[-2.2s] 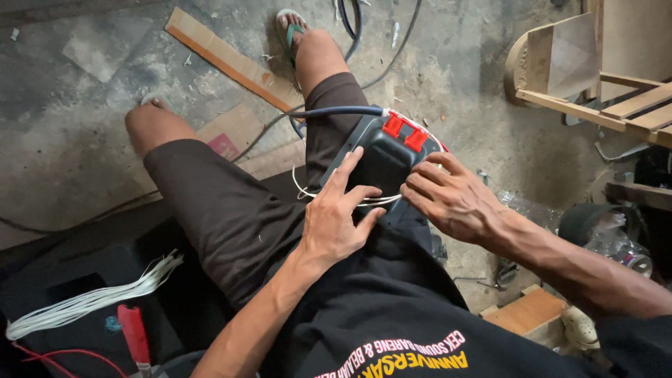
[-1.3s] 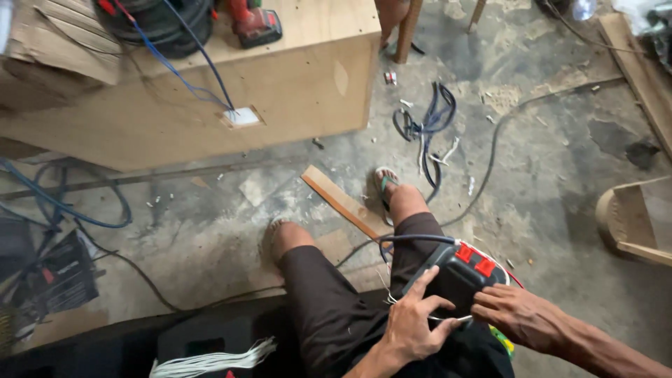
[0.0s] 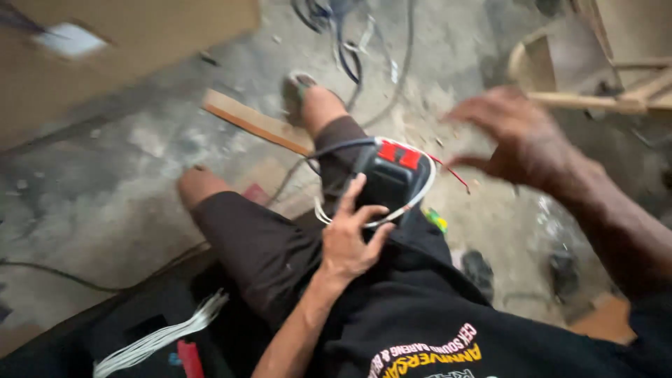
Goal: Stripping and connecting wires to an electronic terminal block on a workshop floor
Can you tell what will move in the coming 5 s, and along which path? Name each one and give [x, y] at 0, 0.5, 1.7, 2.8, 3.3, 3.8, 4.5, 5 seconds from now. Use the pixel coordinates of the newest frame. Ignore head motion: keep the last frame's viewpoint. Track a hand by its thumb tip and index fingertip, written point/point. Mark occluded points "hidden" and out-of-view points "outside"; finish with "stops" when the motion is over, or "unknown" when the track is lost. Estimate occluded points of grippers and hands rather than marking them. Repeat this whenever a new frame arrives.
black terminal plate with red connectors: [388, 181] [387, 173] [372, 183] [379, 176] [391, 177] [342, 119] [303, 74] [326, 173]
white lead wire: [397, 214] [397, 207] [337, 227] [400, 199] [354, 174] [248, 157] [256, 107] [317, 181]
left hand: [391, 228]/[385, 215] [393, 222]/[384, 203] [399, 203]/[397, 208] [405, 208]/[398, 199] [271, 181]/[274, 178] [113, 182]/[97, 179] [251, 224]/[247, 217] [300, 208]/[320, 206]
right hand: [452, 166]/[449, 122] [427, 191]/[402, 160] [414, 207]/[391, 178] [427, 159]/[409, 159] [441, 152]/[417, 142] [380, 134]/[377, 110] [335, 93]/[329, 75] [350, 210]/[347, 189]

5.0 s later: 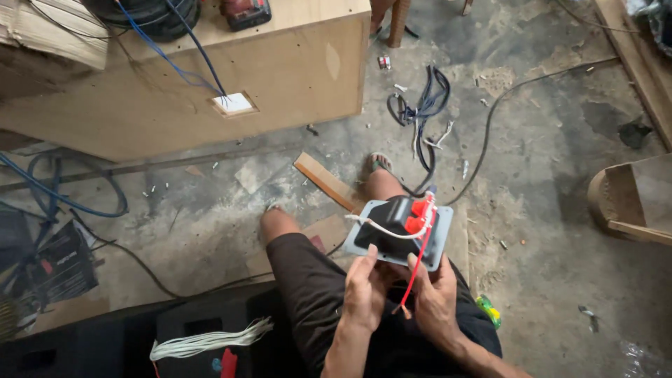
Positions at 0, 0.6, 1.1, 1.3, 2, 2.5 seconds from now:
black terminal plate with red connectors: [399, 228] [385, 249] [398, 266] [398, 248] [433, 290] [439, 279]
white lead wire: [391, 232] [374, 246] [386, 268] [378, 232] [406, 252] [409, 250]
left hand: [371, 250]/[388, 254] [363, 265]/[369, 259] [367, 277]/[375, 264] [367, 268]/[374, 249] [402, 281]/[415, 282] [410, 271]/[420, 277]
right hand: [413, 263]/[414, 246] [464, 237]/[460, 242] [393, 177]/[382, 207] [384, 145]/[350, 159] [424, 177]/[415, 188] [435, 216]/[426, 217]

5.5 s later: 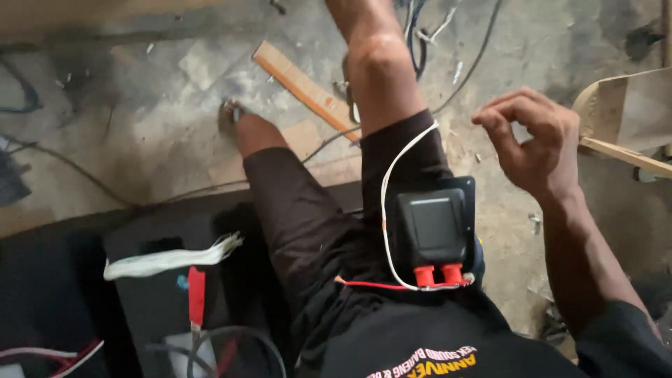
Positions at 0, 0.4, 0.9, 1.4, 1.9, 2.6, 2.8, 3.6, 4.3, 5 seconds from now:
white lead wire: [384, 210] [393, 211] [406, 253] stops
thin red wires: hidden hidden hidden [366, 203] [378, 225] [338, 255] [298, 257] [335, 219] [362, 211] [364, 216]
right hand: [480, 112]/[481, 120] [453, 120]/[454, 135] [444, 214]/[434, 195] [400, 197]/[400, 195] [420, 212]/[423, 214] [415, 215]/[415, 209] [406, 198]/[405, 192] [405, 217]/[399, 202] [407, 202]/[400, 198] [407, 204]/[402, 199]

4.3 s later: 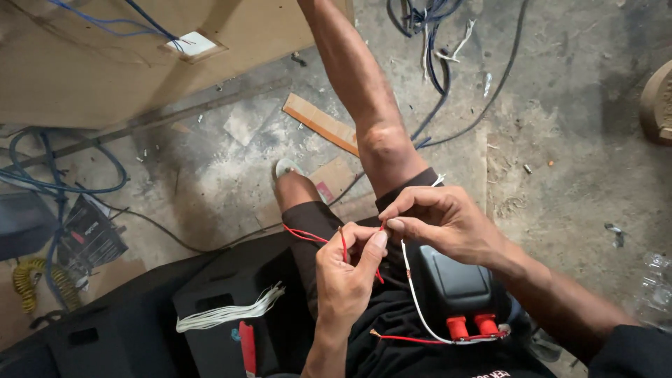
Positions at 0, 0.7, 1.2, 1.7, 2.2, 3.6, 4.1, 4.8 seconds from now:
thin red wires: [352, 242] [351, 247] [355, 248] [367, 250] [360, 246] [444, 158] [372, 218] [372, 216]
left hand: [382, 239]/[385, 241] [385, 240]/[384, 241] [389, 243]/[389, 235] [375, 238]/[388, 239] [378, 234]/[375, 227] [195, 264]/[182, 251] [366, 234]/[366, 224] [373, 237]/[369, 228]
right hand: [396, 228]/[388, 224] [395, 231]/[389, 227] [398, 229]/[397, 227] [392, 226]/[393, 228] [393, 237]/[391, 232] [496, 125]/[497, 121] [394, 228]/[386, 224] [385, 231]/[382, 224]

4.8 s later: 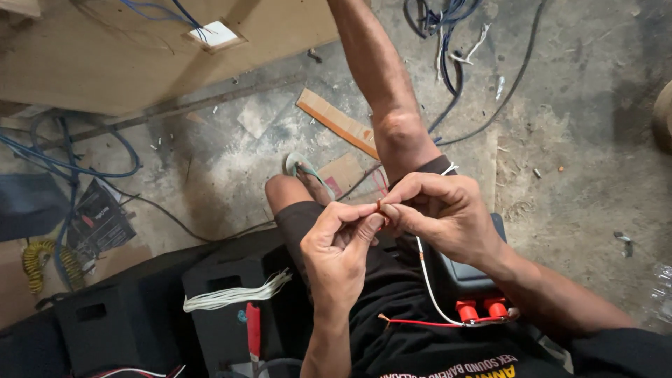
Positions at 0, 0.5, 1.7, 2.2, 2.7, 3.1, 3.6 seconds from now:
left hand: [380, 222]/[376, 213] [385, 223]/[382, 214] [369, 209]/[370, 209] [378, 212]/[375, 195] [378, 209]/[378, 202] [380, 207]/[379, 203] [383, 213]/[380, 208]
right hand: [392, 216]/[389, 209] [393, 217]/[391, 214] [381, 208]/[388, 212] [385, 202]/[388, 202] stops

